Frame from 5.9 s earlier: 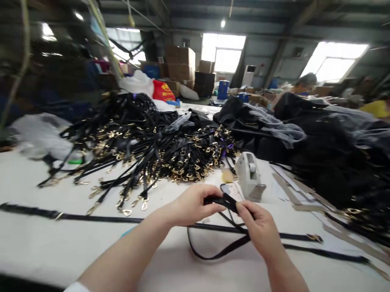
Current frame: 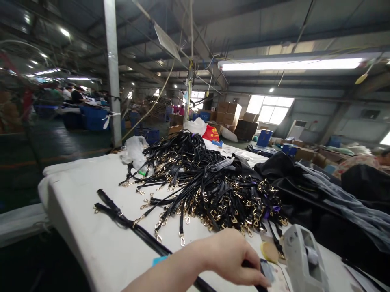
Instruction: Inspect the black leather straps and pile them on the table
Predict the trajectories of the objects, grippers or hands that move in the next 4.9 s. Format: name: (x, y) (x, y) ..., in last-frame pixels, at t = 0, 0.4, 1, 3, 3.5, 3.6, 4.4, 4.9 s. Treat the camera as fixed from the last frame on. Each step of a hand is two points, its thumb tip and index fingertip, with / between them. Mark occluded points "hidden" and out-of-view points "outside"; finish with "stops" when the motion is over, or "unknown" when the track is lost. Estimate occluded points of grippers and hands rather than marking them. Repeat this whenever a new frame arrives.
long black leather strap: (259, 284) (255, 269) outside hidden hidden hidden outside outside
short black strap with gold buckle: hidden hidden hidden (226, 206) (243, 267) (230, 267) (220, 281) (263, 290)
left hand: (266, 290)/(254, 280) (213, 232)/(205, 236) (197, 234)/(183, 236) (237, 208)/(240, 207) (255, 244)/(250, 247) (253, 239)/(257, 246) (260, 232)/(253, 244) outside

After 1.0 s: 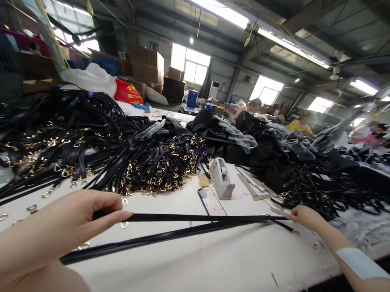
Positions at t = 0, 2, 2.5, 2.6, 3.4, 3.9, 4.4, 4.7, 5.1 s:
long black leather strap: (204, 217) hidden hidden hidden (218, 203) (244, 201) (243, 203) (228, 202) (222, 203)
short black strap with gold buckle: hidden (157, 171) (183, 208) (173, 216) (164, 233) (200, 210) (200, 208) (195, 205) (197, 205)
left hand: (130, 214)/(112, 227) (169, 167)/(173, 165) (189, 187)/(186, 191) (188, 185)/(191, 188) (192, 177)/(189, 187) (215, 206)/(206, 216) (211, 206)/(208, 212) (201, 203)/(203, 205) (204, 204)/(203, 206)

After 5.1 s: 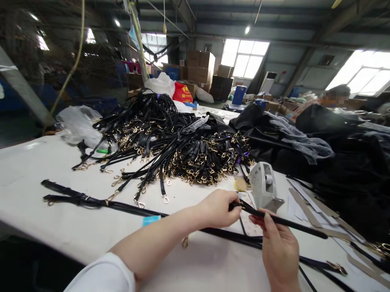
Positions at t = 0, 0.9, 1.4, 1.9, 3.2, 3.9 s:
long black leather strap: (262, 217) (268, 224) (269, 235) (344, 286) (331, 284) (339, 288)
short black strap with gold buckle: (230, 208) (235, 213) (240, 210) (243, 208) (237, 208) (225, 197)
left hand: (238, 210)/(237, 211) (248, 223)/(246, 216) (253, 217)/(253, 214) (258, 220)/(254, 215) unknown
right hand: (265, 214)/(260, 210) (281, 218)/(281, 207) (266, 215)/(258, 221) (267, 215)/(259, 224) (245, 216)/(247, 213) (260, 220)/(263, 220)

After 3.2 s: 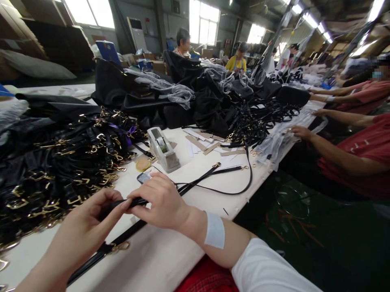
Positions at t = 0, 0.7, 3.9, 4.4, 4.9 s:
long black leather strap: (204, 188) (191, 198) hidden (196, 188) (182, 189)
short black strap with gold buckle: (110, 209) (61, 224) hidden (95, 203) (105, 212)
right hand: (127, 207)/(130, 200) (135, 200)/(137, 197) unknown

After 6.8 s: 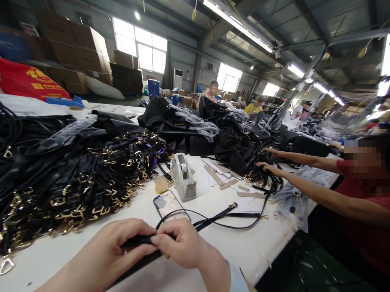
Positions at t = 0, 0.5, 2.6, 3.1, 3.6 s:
long black leather strap: (213, 222) (208, 218) hidden (137, 250) (137, 250)
left hand: (154, 244)/(154, 239) (151, 247)/(151, 241) outside outside (59, 182)/(55, 198)

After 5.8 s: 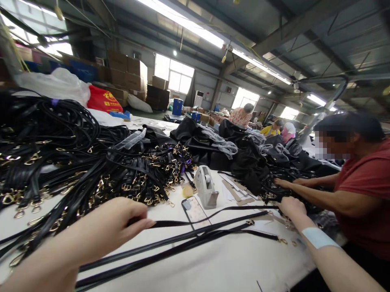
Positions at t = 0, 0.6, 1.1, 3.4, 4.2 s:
long black leather strap: (213, 214) (229, 198) (229, 215) hidden hidden
short black strap with gold buckle: hidden hidden hidden (125, 172) (158, 230)
left hand: (159, 218)/(140, 232) (183, 206)/(172, 218) (192, 219)/(187, 226) (126, 168)/(128, 173) (181, 199)/(183, 199)
right hand: (268, 194)/(271, 192) (200, 195)/(198, 205) (192, 213)/(186, 207) unknown

